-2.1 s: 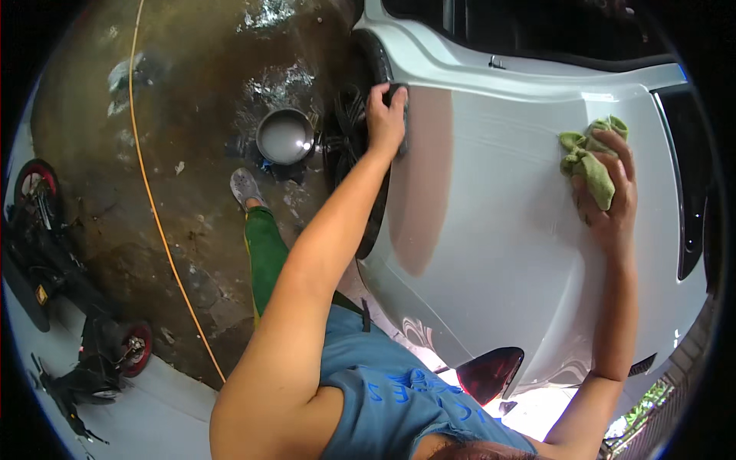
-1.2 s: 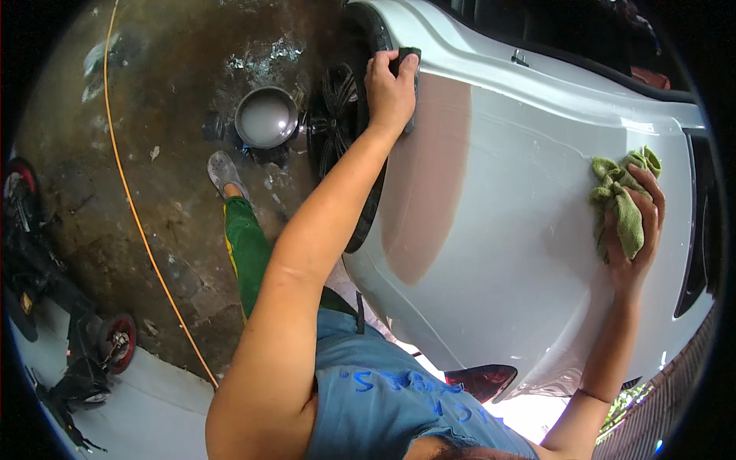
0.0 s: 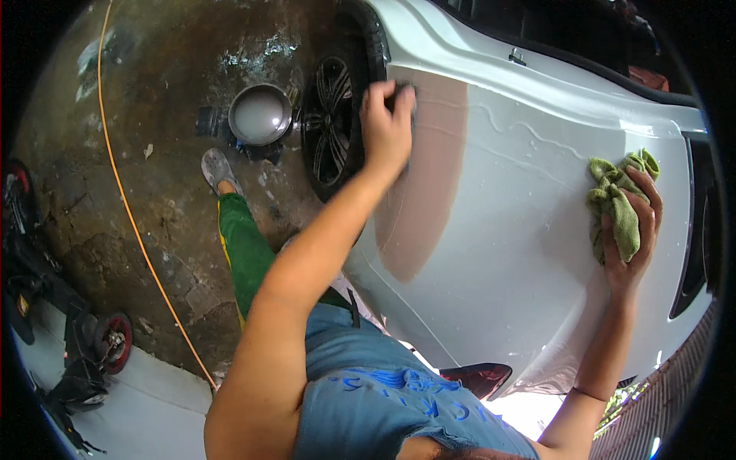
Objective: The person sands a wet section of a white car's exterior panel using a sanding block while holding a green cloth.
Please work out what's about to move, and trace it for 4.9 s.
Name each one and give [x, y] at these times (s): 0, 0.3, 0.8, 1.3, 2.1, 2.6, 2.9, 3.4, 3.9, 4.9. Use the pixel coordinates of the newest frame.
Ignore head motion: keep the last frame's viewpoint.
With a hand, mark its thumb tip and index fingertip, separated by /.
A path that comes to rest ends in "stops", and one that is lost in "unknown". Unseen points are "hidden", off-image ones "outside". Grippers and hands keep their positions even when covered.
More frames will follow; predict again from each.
black sanding block: [405, 110] [405, 150] [404, 134] [397, 137] [399, 187] [396, 164] [397, 187] [394, 195] [396, 197] [401, 172]
left hand: [410, 95]/[394, 90] [413, 127]/[398, 120] [411, 107]/[396, 102] [404, 118]/[391, 109] [409, 179]/[394, 162] [406, 145]/[391, 132] [405, 179]/[390, 161] [402, 183]/[389, 164] [407, 182]/[392, 165] [411, 153]/[396, 138]

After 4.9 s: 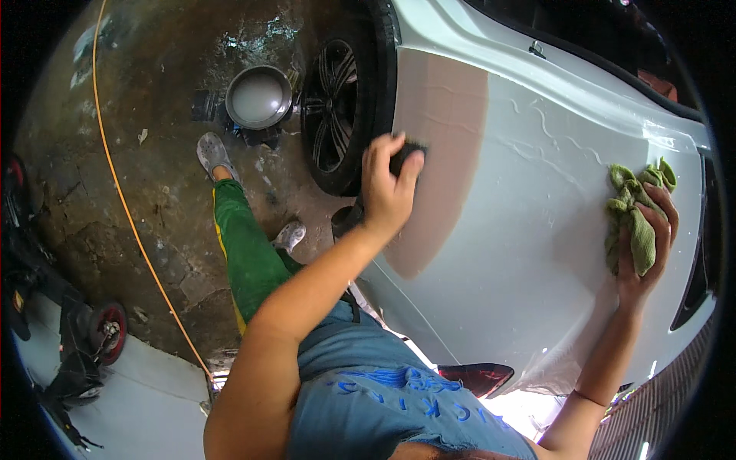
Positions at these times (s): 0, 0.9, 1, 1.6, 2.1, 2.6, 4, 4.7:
black sanding block: [408, 162] [412, 165] [414, 118] [408, 45] [421, 57] [420, 61] [400, 145] [407, 146]
green cloth: [635, 214] [636, 215] [637, 214] [636, 207] [636, 208] [636, 207] [606, 235] [603, 221]
left hand: [420, 142]/[404, 126] [425, 148]/[408, 131] [424, 102]/[406, 91] [418, 29]/[399, 30] [432, 52]/[409, 38] [429, 67]/[408, 50] [412, 138]/[395, 121] [416, 144]/[398, 125]
right hand: [629, 224]/[639, 205] [628, 224]/[639, 204] [627, 224]/[639, 203] [627, 218]/[640, 197] [629, 219]/[641, 197] [630, 216]/[640, 195] [598, 265]/[605, 241] [595, 247]/[603, 221]

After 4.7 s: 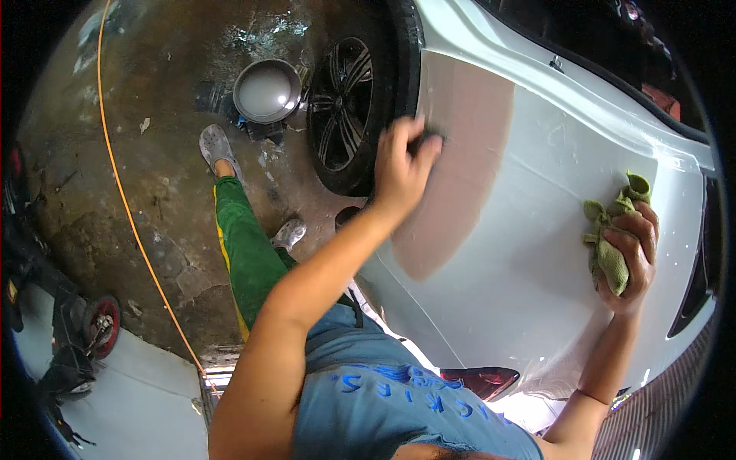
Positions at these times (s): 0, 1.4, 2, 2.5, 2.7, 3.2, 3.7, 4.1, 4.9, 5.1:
black sanding block: [425, 149] [428, 106] [428, 163] [424, 155] [434, 79] [427, 122] [433, 113] [429, 85] [402, 214] [432, 88]
green cloth: [612, 233] [611, 236] [610, 237] [610, 235] [607, 237] [596, 239] stops
left hand: [434, 148]/[417, 128] [438, 103]/[418, 90] [440, 150]/[421, 132] [440, 138]/[421, 120] [444, 70]/[422, 57] [446, 131]/[427, 108] [446, 124]/[427, 103] [441, 74]/[416, 56] [419, 206]/[404, 184] [444, 76]/[423, 58]
right hand: [602, 258]/[612, 234] [599, 252]/[612, 235] [596, 254]/[610, 236] [598, 252]/[611, 235] [594, 252]/[608, 234] [594, 275]/[599, 252] [591, 268]/[597, 244] [585, 266]/[591, 245] [588, 270]/[594, 249] [586, 262]/[592, 243]

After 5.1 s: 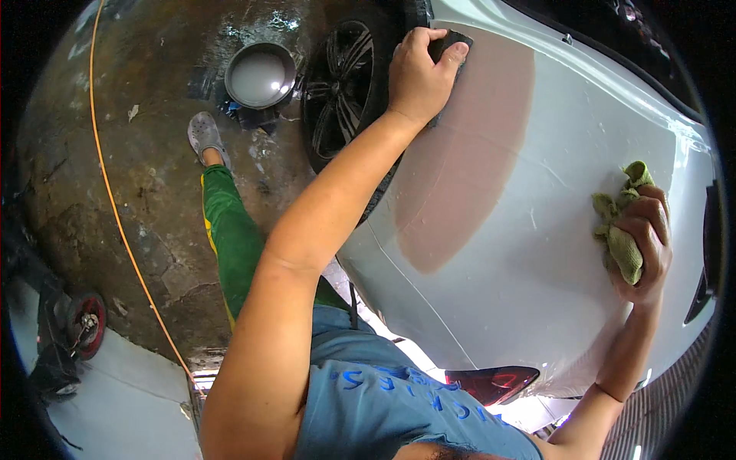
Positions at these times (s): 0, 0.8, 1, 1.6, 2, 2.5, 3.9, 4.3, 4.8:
black sanding block: [450, 63] [413, 191] [439, 71] [446, 47] [363, 108] [318, 151] hidden hidden outside
green cloth: [620, 224] [621, 231] [620, 227] [616, 226] [618, 226] [440, 299] hidden hidden hidden
left hand: [463, 51]/[440, 34] [428, 181]/[414, 158] [453, 69]/[432, 53] [463, 26]/[436, 12] [363, 54]/[341, 51] [342, 143]/[338, 90] unknown
right hand: [612, 248]/[622, 224] [614, 258]/[623, 231] [612, 254]/[622, 227] [607, 250]/[620, 226] [606, 240]/[626, 230] [444, 303]/[470, 290] unknown

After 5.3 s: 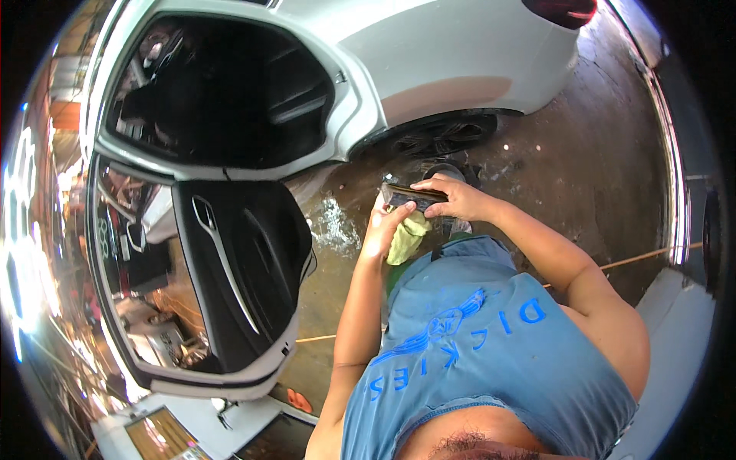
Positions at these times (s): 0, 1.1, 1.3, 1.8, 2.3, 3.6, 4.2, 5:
black sanding block: [414, 198] [425, 237] [427, 241] [429, 239] [461, 209] [508, 113] [448, 85] [466, 82]
green cloth: [407, 238] [427, 193] [437, 189] [424, 193] [466, 155] [470, 0] outside outside
left hand: [411, 203]/[406, 187] [437, 186]/[436, 184] [437, 189]/[439, 181] [433, 193]/[429, 189] [457, 154]/[474, 150] outside outside outside
right hand: [427, 217]/[414, 188] [432, 233]/[426, 233] [433, 238]/[427, 239] [437, 238]/[428, 238] [470, 200]/[473, 205] [507, 101]/[512, 108] [461, 79]/[475, 88] [470, 85]/[480, 92]

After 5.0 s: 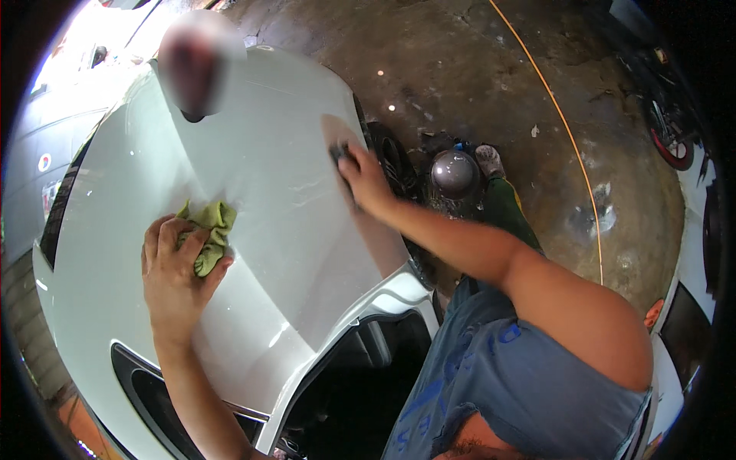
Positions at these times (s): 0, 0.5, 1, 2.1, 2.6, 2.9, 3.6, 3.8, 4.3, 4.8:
black sanding block: [344, 167] [359, 200] [352, 122] [356, 157] [352, 143] [369, 225] [355, 133] [369, 218] [372, 227] [377, 236]
green cloth: [207, 235] [209, 233] [211, 223] [203, 193] [203, 191] [200, 201] [206, 190] [205, 198] stops
left hand: [223, 259]/[204, 231] [221, 260]/[200, 235] [223, 252]/[204, 227] [218, 211]/[203, 191] [208, 203]/[199, 191] [204, 211]/[196, 198] [206, 202]/[204, 184] [203, 209]/[207, 189] [206, 209]/[203, 192] [210, 210]/[200, 197]
right hand: [347, 162]/[353, 148] [352, 183]/[358, 168] [343, 111]/[351, 109] [349, 150]/[350, 127] [344, 135]/[347, 115] [358, 211]/[356, 182] [347, 130]/[349, 111] [358, 198]/[357, 170] [362, 212]/[359, 183] [365, 221]/[361, 191]

